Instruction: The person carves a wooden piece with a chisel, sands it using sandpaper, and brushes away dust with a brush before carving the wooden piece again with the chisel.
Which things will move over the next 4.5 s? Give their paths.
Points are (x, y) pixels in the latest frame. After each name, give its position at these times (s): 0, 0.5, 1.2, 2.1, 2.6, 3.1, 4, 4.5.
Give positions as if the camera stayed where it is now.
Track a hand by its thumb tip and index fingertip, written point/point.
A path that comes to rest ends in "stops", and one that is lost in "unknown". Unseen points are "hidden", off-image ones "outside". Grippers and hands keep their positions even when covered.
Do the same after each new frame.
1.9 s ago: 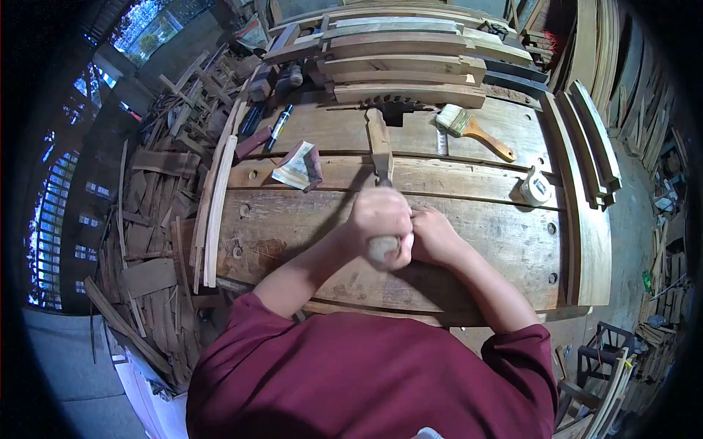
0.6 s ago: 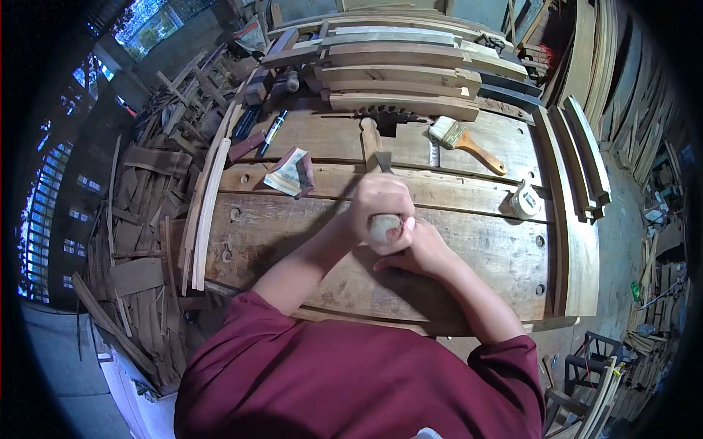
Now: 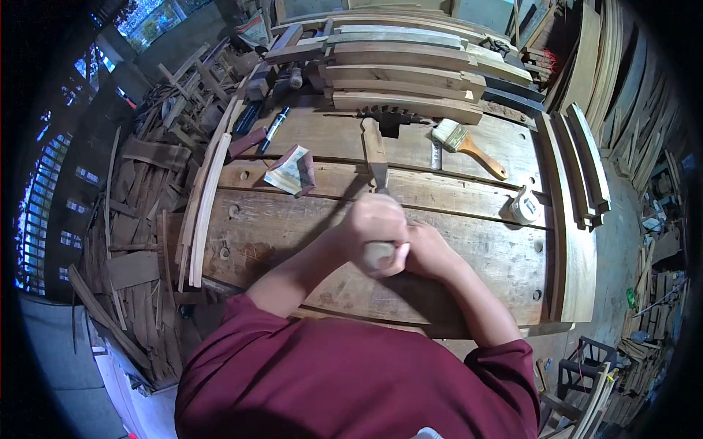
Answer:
wood-handled chisel: (380, 206) (327, 217) (295, 216) (302, 209) stops
thin carved wooden piece: (376, 165) (376, 181) (388, 186) (378, 191) (365, 193) (359, 205) (370, 192) (362, 188)
paintbrush with orange handle: (466, 145) (466, 145) (466, 145) (466, 145) (455, 140) (377, 171) (406, 131) (375, 182)
left hand: (401, 247)/(396, 244) (331, 245)/(333, 236) (289, 241)/(298, 218) (378, 280)/(385, 252) (332, 258)/(336, 239) (331, 253)/(334, 243) (336, 251)/(336, 241) (334, 248)/(338, 235)
right hand: (387, 265)/(391, 239) (381, 267)/(384, 246) (382, 265)/(385, 245) (480, 172)/(493, 157) (464, 144)/(470, 144) (375, 162)/(376, 156) (414, 122)/(418, 116) (386, 148)/(392, 155)

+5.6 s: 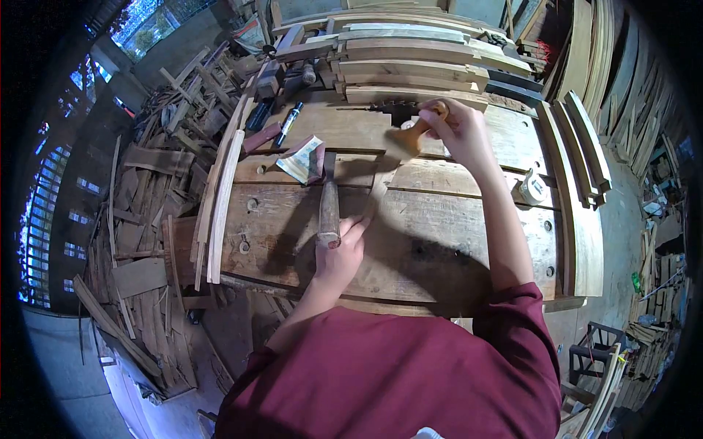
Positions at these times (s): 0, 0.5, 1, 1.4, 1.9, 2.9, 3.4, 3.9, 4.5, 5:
wood-handled chisel: (330, 195) (330, 195) (330, 195) (330, 195) (330, 195) (330, 195) (334, 201) (332, 208) (397, 195) (395, 218)
thin carved wooden piece: (382, 179) (385, 179) (385, 179) (385, 180) (390, 179) (397, 187) (402, 186) (405, 172) (402, 159) (402, 165)
paintbrush with orange handle: (414, 133) (431, 139) (457, 147) (461, 150) (505, 132) (484, 149) stops
left hand: (357, 235)/(365, 222) (358, 235)/(366, 223) (359, 233)/(366, 223) (360, 232)/(366, 223) (368, 238)/(374, 228) (311, 231)/(305, 215) (363, 228)/(349, 227) (365, 214)/(351, 220) (419, 233)/(405, 228) (403, 257)/(402, 254)
right hand: (425, 117)/(429, 113) (442, 126)/(441, 123) (472, 128)/(471, 129) (487, 135)/(482, 133) (529, 127)/(527, 127) (406, 217)/(415, 194) (396, 222)/(415, 211) (408, 204)/(415, 193) (405, 197)/(411, 192) (404, 197)/(410, 191)

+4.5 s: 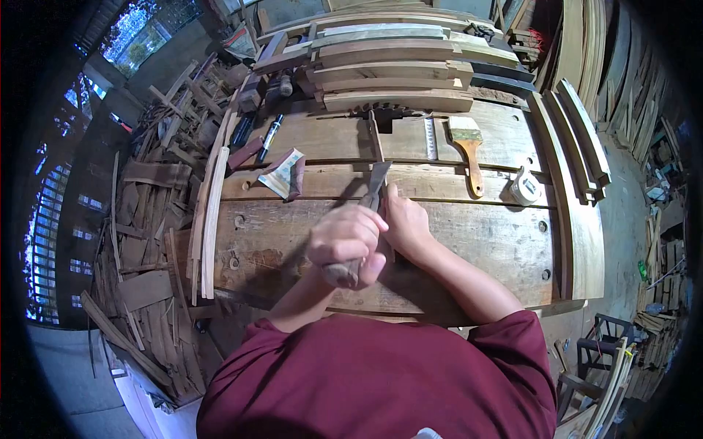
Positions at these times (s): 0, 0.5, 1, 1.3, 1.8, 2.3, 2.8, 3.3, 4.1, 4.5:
wood-handled chisel: (365, 213) (373, 230) (353, 210) (348, 200) (349, 201) (354, 193) (345, 183) (351, 165) (359, 164) (359, 175)
left hand: (383, 255)/(367, 250) (381, 272)/(379, 269) (360, 235)/(354, 232) (358, 213)/(352, 210) (357, 215)/(352, 215) (364, 213)/(359, 209) (354, 192)/(347, 191) (366, 176)/(359, 176) (377, 175)/(370, 174) (377, 183)/(370, 183)

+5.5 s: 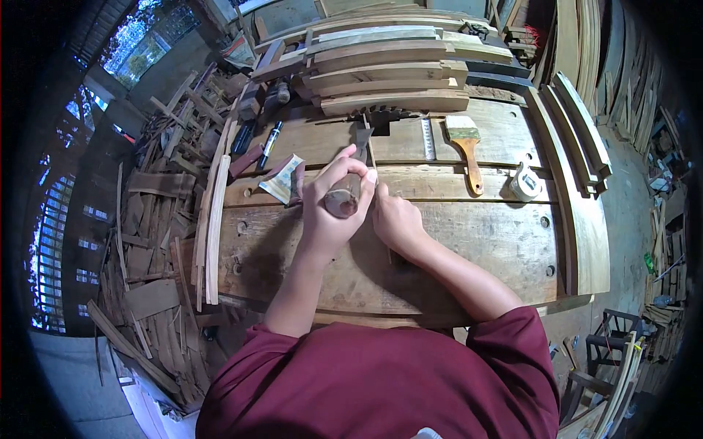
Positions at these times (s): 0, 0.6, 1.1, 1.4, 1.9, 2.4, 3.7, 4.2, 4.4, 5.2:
wood-handled chisel: (354, 167) (363, 188) (354, 178) (350, 173) (349, 188) (341, 168) (358, 188) (368, 193) (365, 189) (368, 172)
left hand: (373, 176)/(366, 175) (382, 208)/(374, 206) (369, 188)/(363, 187) (361, 183)/(354, 185) (364, 197)/(356, 196) (354, 173)/(349, 176) (371, 199)/(368, 197) (382, 208)/(376, 207) (381, 204)/(375, 201) (386, 186)/(378, 183)

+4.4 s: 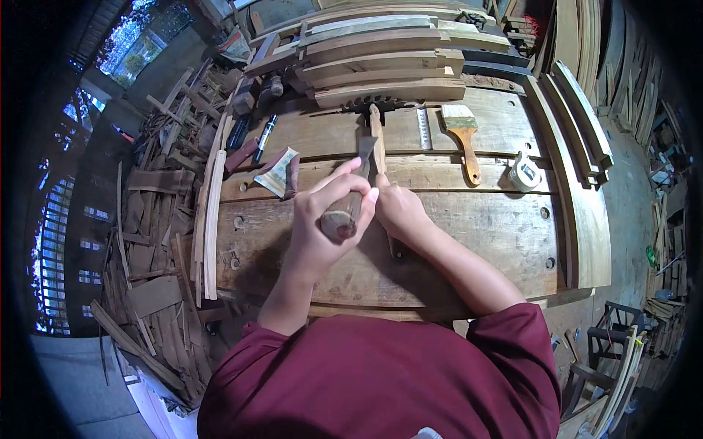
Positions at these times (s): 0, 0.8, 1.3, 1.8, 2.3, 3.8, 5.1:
wood-handled chisel: (356, 181) (359, 163) (359, 145) (365, 160) (370, 151) (351, 186) (352, 209)
thin carved wooden piece: (381, 167) (380, 163) (377, 157) (378, 161) (378, 151) (378, 166) (378, 171)
left hand: (372, 195)/(366, 193) (378, 177)/(369, 174) (378, 159)/(370, 155) (384, 180)/(378, 175) (390, 165)/(384, 161) (366, 200)/(360, 198) (361, 243)/(352, 239)

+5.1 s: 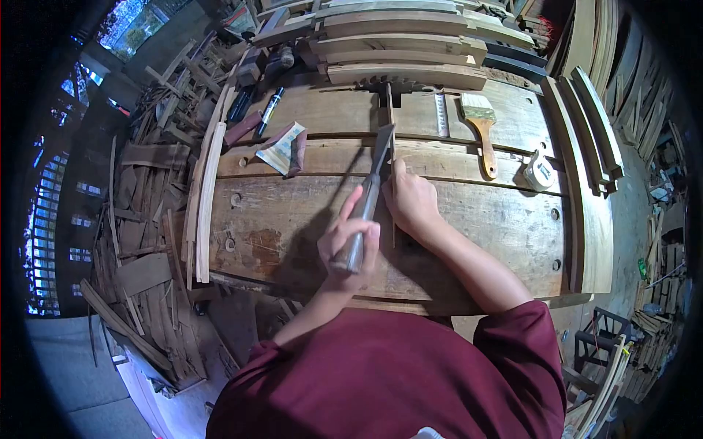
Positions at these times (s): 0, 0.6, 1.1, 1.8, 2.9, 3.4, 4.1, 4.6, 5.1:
wood-handled chisel: (369, 193) (364, 182) (344, 173) (355, 170) (355, 135) (335, 173) (336, 156) stops
thin carved wooden piece: (393, 154) (394, 152) (392, 150) (392, 152) (391, 150) (392, 152) (371, 117) (304, 130) (293, 136)
left hand: (376, 231)/(367, 226) (369, 208)/(363, 204) (342, 189)/(336, 186) (353, 190)/(346, 190) (364, 145)/(357, 146) (340, 197)/(333, 194) (341, 188)/(343, 167) (313, 187)/(342, 193) (284, 186)/(315, 197)
right hand: (388, 182)/(399, 176) (388, 182)/(398, 177) (385, 182)/(397, 176) (385, 182)/(396, 177) (383, 182)/(394, 177) (387, 179)/(399, 176) (381, 181)/(384, 185) (488, 129)/(484, 115) (503, 136)/(504, 131)

